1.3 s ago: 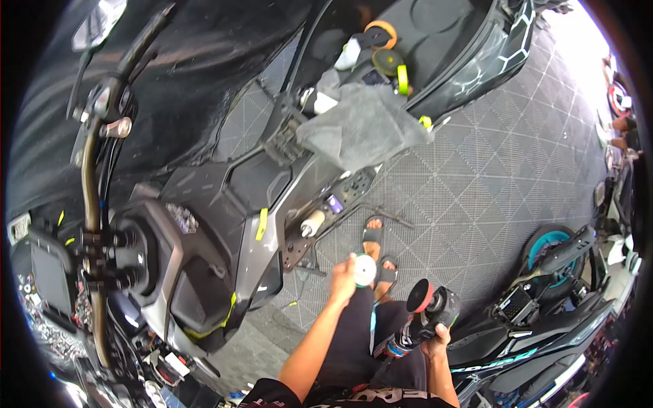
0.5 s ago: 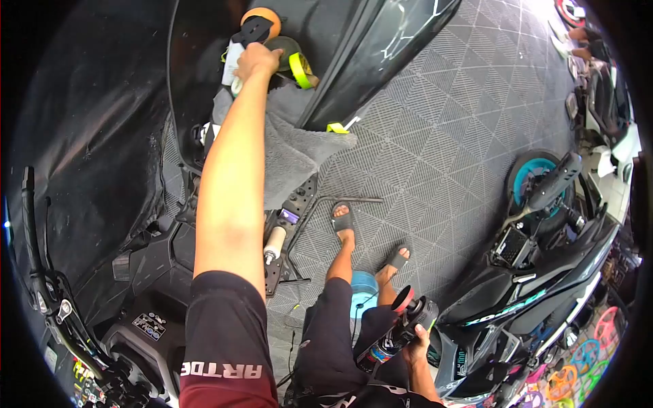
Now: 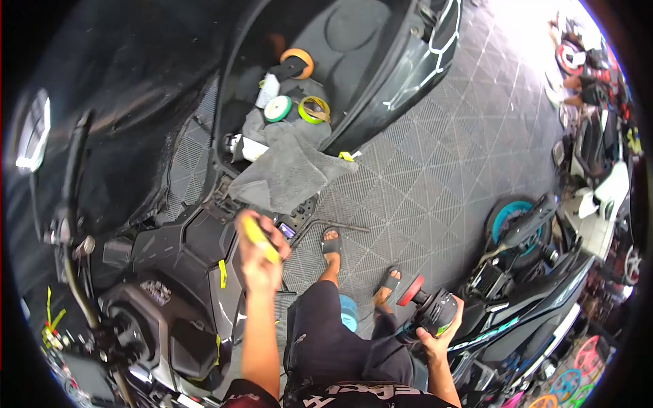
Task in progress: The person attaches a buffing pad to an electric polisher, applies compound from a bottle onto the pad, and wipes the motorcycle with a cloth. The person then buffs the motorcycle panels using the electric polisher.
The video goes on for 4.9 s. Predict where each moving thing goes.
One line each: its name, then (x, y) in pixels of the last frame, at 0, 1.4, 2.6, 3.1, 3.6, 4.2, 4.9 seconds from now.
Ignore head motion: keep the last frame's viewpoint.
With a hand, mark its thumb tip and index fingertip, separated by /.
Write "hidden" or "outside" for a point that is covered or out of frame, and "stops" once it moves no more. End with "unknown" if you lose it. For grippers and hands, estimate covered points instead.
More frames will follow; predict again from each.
electric polisher with stickers: (431, 314) hidden outside outside (362, 402) (318, 375) outside
yellow buffing pad: (260, 239) outside outside outside (369, 396) (321, 382) (305, 395)

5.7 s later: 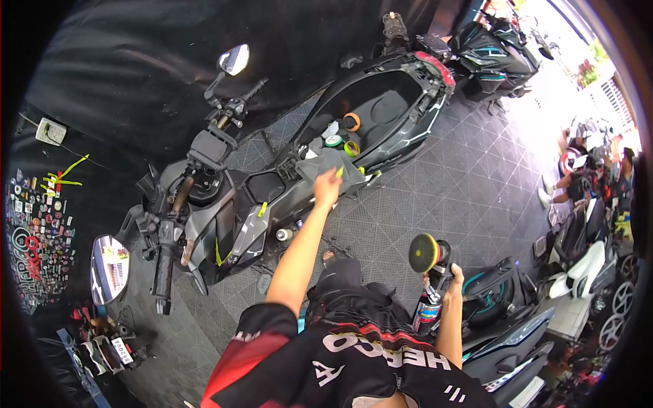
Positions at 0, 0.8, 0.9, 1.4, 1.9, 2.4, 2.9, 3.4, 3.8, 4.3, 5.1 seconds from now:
electric polisher with stickers: (433, 291) (428, 189) (414, 202) (310, 277) (334, 303) (311, 270) (280, 291) (292, 301) (341, 284) (393, 271) (391, 262)
yellow buffing pad: (422, 253) (397, 204) (381, 202) (292, 326) hidden hidden hidden (238, 296) (311, 235) (370, 216) (358, 222)
white compound bottle: (311, 154) (311, 154) (311, 154) (311, 154) (309, 156) (322, 127) (385, 152) (399, 209) (500, 241) (438, 200) (412, 166)
small yellow-green tape scrap: (340, 172) (408, 148) hidden hidden hidden hidden hidden (400, 237) (460, 260) (428, 232) (414, 171)
left hand: (339, 181)/(335, 169) (431, 201)/(420, 179) (411, 215)/(397, 198) (314, 277)/(301, 266) (321, 302)/(335, 301) (290, 262)/(292, 271) (278, 288)/(263, 279) (278, 287)/(282, 286) (339, 259)/(333, 259) (395, 241)/(378, 242) (384, 238)/(375, 239)
right hand: (455, 265)/(431, 262) (428, 176)/(398, 148) (424, 194)/(401, 161) (358, 260)/(350, 260) (310, 161)/(315, 154) (329, 130)/(336, 121) (380, 171)/(389, 162) (397, 240)/(408, 215) (455, 275)/(479, 227) (445, 230)/(437, 188) (419, 159)/(406, 163)

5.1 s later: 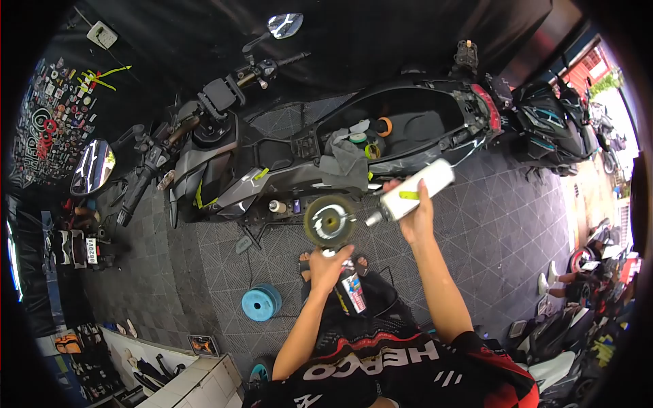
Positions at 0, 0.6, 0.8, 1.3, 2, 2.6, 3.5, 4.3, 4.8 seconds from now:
electric polisher with stickers: (345, 275) (290, 307) (279, 297) (279, 269) (298, 251) (303, 244) stops
yellow buffing pad: (330, 221) (244, 286) (236, 271) (261, 239) (282, 250) (284, 236) (296, 231) stops
white compound bottle: (415, 191) (343, 147) (330, 144) (330, 144) (330, 144) (330, 144) hidden hidden hidden
left hand: (348, 249)/(340, 246) (279, 290)/(281, 292) (266, 278)/(269, 282) (284, 255)/(286, 256) (303, 252)/(306, 252) (305, 243)/(307, 239) (308, 240)/(313, 239) stops
right hand: (417, 183)/(403, 182) (356, 149)/(351, 159) (357, 235)/(360, 243) (315, 242)/(317, 243) (270, 171)/(271, 169) (372, 150)/(375, 143) (375, 142)/(378, 139) (362, 155)/(373, 155) (339, 166)/(340, 158)

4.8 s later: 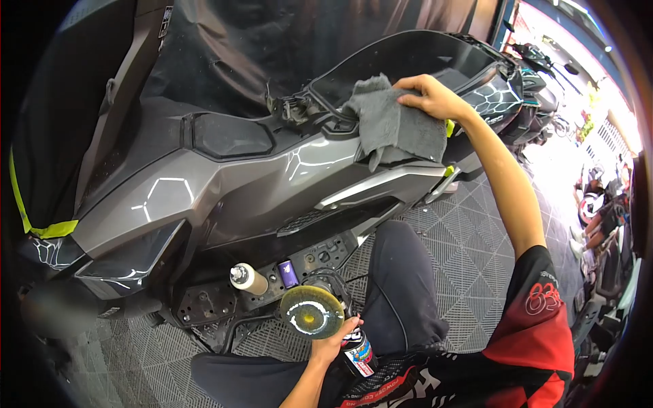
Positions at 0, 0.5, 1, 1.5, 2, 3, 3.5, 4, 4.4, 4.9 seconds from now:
electric polisher with stickers: (347, 335) (359, 333) (359, 280) (332, 187) (274, 191) (248, 180) (244, 184) (228, 172) (204, 177) (144, 180)
yellow buffing pad: (311, 313) (329, 301) (303, 268) (225, 159) (189, 184) (173, 192) (172, 202) (160, 192) (143, 208) (105, 229)
grey microfiber cloth: (398, 122) (398, 81) (385, 102) stops
left hand: (351, 320)/(356, 316) (366, 314)/(366, 311) (372, 298)/(383, 270) (359, 206)/(342, 174) (262, 197)/(284, 177) (265, 179)/(274, 170) (273, 186)/(274, 170) (256, 179)/(264, 166) (230, 180)/(237, 168) (140, 177)/(158, 160)
right hand: (400, 101)/(393, 90) (413, 55)/(415, 42) (389, 341)/(339, 326) (349, 276)/(338, 226) (302, 269)/(296, 214) (290, 257)/(289, 202) (296, 262)/(281, 199) (278, 254)/(262, 187) (265, 264)/(250, 199) (213, 273)/(207, 175)

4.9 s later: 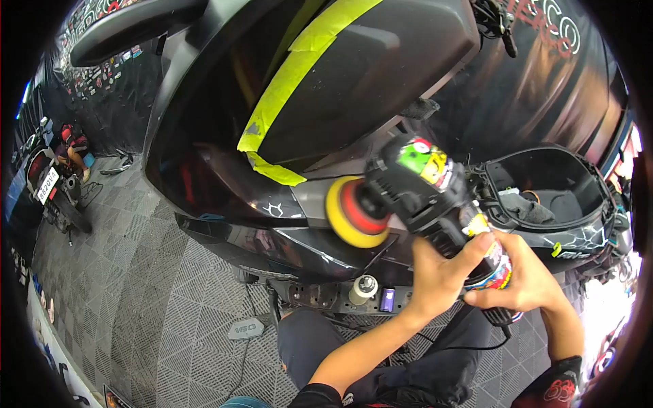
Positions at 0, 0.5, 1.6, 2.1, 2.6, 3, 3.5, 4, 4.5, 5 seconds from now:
electric polisher with stickers: (441, 212) (427, 218) (466, 224) (451, 224) (457, 244) (466, 248) (425, 278) (428, 267) (435, 267) (459, 288)
yellow buffing pad: (353, 213) (333, 218) (399, 214) (383, 207) (392, 225) (416, 212) (382, 244) (412, 224) (430, 223) (456, 242)
left hand: (486, 231)/(480, 218) (474, 246)/(470, 226) (497, 236)/(492, 228) (479, 249)/(476, 237) (484, 269)/(478, 252) (482, 270)/(475, 259) (445, 312)/(433, 272) (444, 297)/(441, 272) (456, 289)/(450, 275) (468, 295)/(470, 283)
right hand: (468, 298)/(478, 235) (456, 318)/(467, 244) (479, 289)/(484, 244) (460, 302)/(468, 248) (460, 312)/(468, 266) (454, 308)/(459, 279) (415, 332)/(435, 286) (416, 314)/(433, 288) (414, 313)/(436, 290) (463, 332)/(463, 296)

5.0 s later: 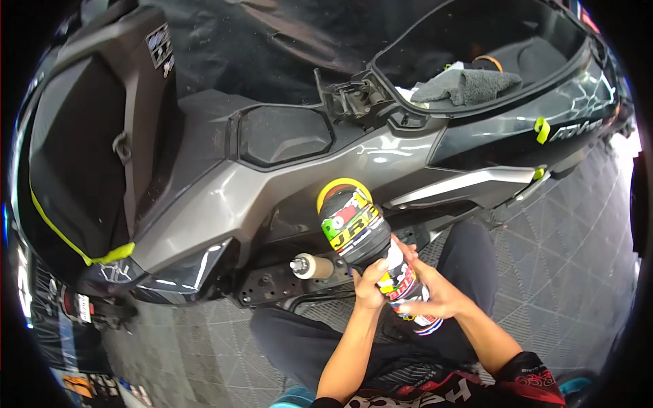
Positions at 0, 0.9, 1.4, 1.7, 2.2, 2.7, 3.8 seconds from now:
electric polisher with stickers: (373, 253) (377, 238) (388, 222) (428, 234) (426, 234) (420, 241) (401, 245)
yellow buffing pad: (343, 194) (331, 208) (336, 183) (385, 190) (385, 187) (403, 180) (387, 183)
left hand: (381, 265)/(397, 238) (374, 245)/(390, 230) (382, 204)/(404, 206) (426, 220)/(448, 217) (428, 253)/(441, 236) (412, 276)/(411, 239) (417, 275)/(414, 233)
right hand: (397, 314)/(396, 256) (399, 294)/(402, 270) (412, 266)/(398, 262) (459, 285)/(428, 276) (436, 297)/(424, 275) (376, 290)/(377, 267) (370, 266)/(376, 239)

